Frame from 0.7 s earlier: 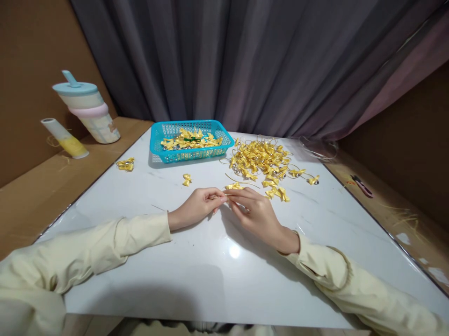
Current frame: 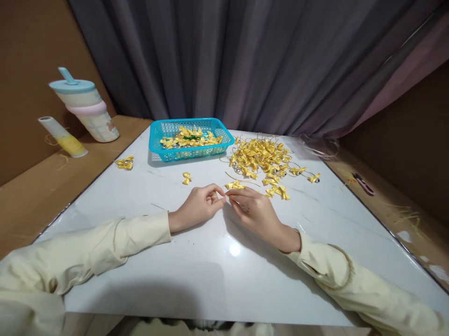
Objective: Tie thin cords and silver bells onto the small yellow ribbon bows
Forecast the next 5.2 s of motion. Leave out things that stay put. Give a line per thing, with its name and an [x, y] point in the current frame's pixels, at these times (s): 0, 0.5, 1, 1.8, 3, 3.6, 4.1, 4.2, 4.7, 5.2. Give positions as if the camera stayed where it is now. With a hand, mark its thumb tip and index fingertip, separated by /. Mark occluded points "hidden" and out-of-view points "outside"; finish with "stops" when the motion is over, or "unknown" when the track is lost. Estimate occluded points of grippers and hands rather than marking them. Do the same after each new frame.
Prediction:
left hand: [225, 200]/[225, 198] [226, 204]/[227, 193] [226, 204]/[227, 196] [224, 204]/[224, 203] [226, 200]/[228, 205] stops

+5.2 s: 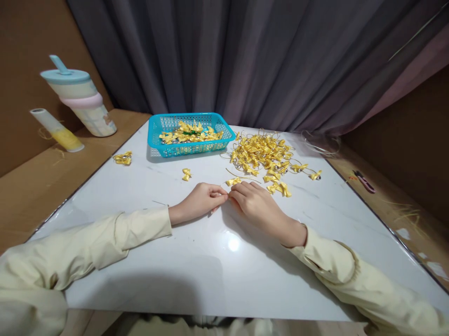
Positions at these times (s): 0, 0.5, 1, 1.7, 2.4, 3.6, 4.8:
right hand: [231, 197]/[232, 200] [235, 197]/[237, 202] [230, 202]/[228, 194] [236, 202]/[230, 201] [237, 204]/[236, 209] [238, 200]/[226, 206] [234, 204]/[229, 210]

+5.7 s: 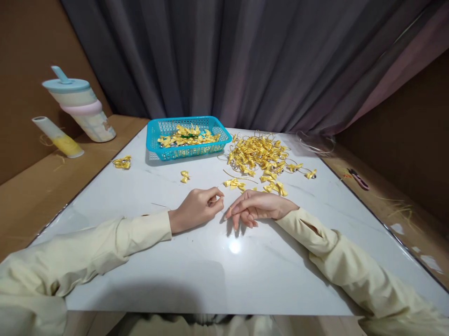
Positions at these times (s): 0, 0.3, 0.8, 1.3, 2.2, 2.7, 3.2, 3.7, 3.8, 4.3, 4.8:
thin gold cord: [222, 202] [222, 202] [222, 202] [221, 200] [248, 201] [245, 199] [244, 211] [244, 201] [245, 201] [241, 200] [241, 200]
small silver bell: hidden hidden hidden [230, 207] [246, 207] [245, 207] [245, 208] [244, 208] hidden hidden hidden
left hand: [220, 199]/[222, 200] [220, 199]/[223, 201] [220, 199]/[223, 201] [217, 201]/[218, 205] [250, 201]/[245, 209] [245, 198]/[244, 207] [241, 217]/[242, 215] [247, 210]/[238, 213] [248, 209]/[239, 211] [249, 201]/[241, 206] [245, 200]/[240, 205]
right hand: [233, 212]/[227, 219] [234, 212]/[227, 219] [235, 210]/[227, 219] [228, 212]/[236, 221] [258, 209]/[250, 215] [244, 206]/[252, 222] [242, 208]/[250, 219] [246, 196]/[250, 208] [248, 193]/[253, 205] [240, 208]/[238, 213] [238, 204]/[249, 218]

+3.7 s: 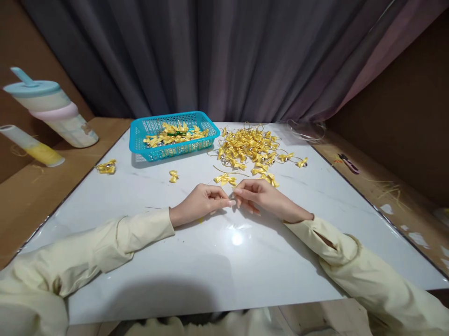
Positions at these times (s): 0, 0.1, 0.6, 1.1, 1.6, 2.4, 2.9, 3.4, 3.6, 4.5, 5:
thin gold cord: [232, 196] [234, 195] [229, 195] [230, 195] [230, 193] [227, 193] [227, 192] [226, 190] stops
left hand: [235, 205]/[228, 209] [236, 203]/[228, 206] [236, 195]/[229, 201] [232, 194]/[229, 200] [228, 192]/[227, 199] [229, 190]/[227, 195] [229, 190]/[227, 196] [231, 187]/[227, 196] [232, 186]/[225, 195] [230, 184]/[223, 194] [225, 194]/[231, 187]
right hand: [234, 191]/[239, 202] [235, 187]/[242, 198] [228, 203]/[227, 208] [226, 199]/[239, 212] [226, 196]/[238, 209] [226, 196]/[233, 208] [228, 195]/[224, 197] [231, 196]/[224, 197] stops

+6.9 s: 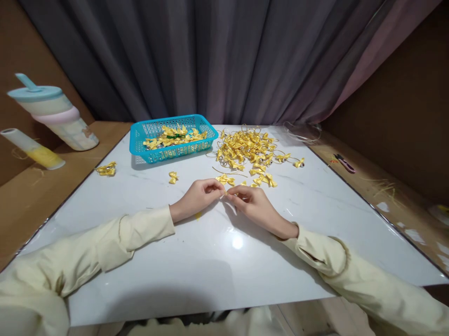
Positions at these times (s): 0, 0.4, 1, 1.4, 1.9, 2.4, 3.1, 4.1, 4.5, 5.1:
thin gold cord: [224, 193] [225, 195] [229, 192] [228, 191] [228, 191] [228, 191] [224, 191] [220, 192] [216, 199] [225, 197]
left hand: [224, 192]/[225, 195] [224, 193]/[225, 196] [229, 193]/[226, 196] [229, 192]/[226, 196] [228, 193]/[229, 197] [226, 191]/[228, 193] [226, 194]/[231, 183] [222, 187]/[222, 181] [220, 186]/[220, 179] [226, 189]/[229, 188]
right hand: [228, 195]/[225, 200] [229, 198]/[226, 204] [236, 194]/[232, 193] [234, 198]/[230, 194] [237, 196]/[231, 197] [238, 196]/[233, 197] [227, 199]/[221, 200] [230, 202]/[229, 213] [231, 203]/[223, 208] [231, 202]/[226, 210]

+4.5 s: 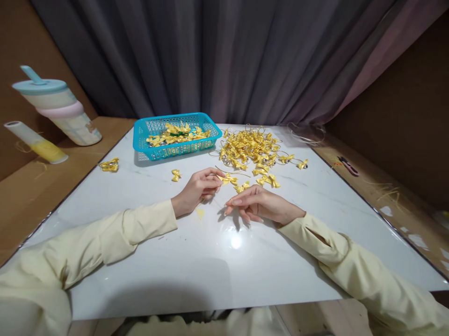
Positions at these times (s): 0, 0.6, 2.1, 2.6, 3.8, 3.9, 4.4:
thin gold cord: [220, 198] [228, 197] [235, 193] stops
left hand: [223, 185]/[223, 178] [230, 188]/[232, 188] [231, 190]/[224, 203] [234, 192]/[226, 204] [232, 195]/[230, 206] [233, 198]/[232, 207] [236, 199]/[233, 207]
right hand: [235, 203]/[227, 207] [235, 202]/[230, 209] [240, 196]/[248, 209] [236, 200]/[237, 205] [232, 190]/[239, 207] stops

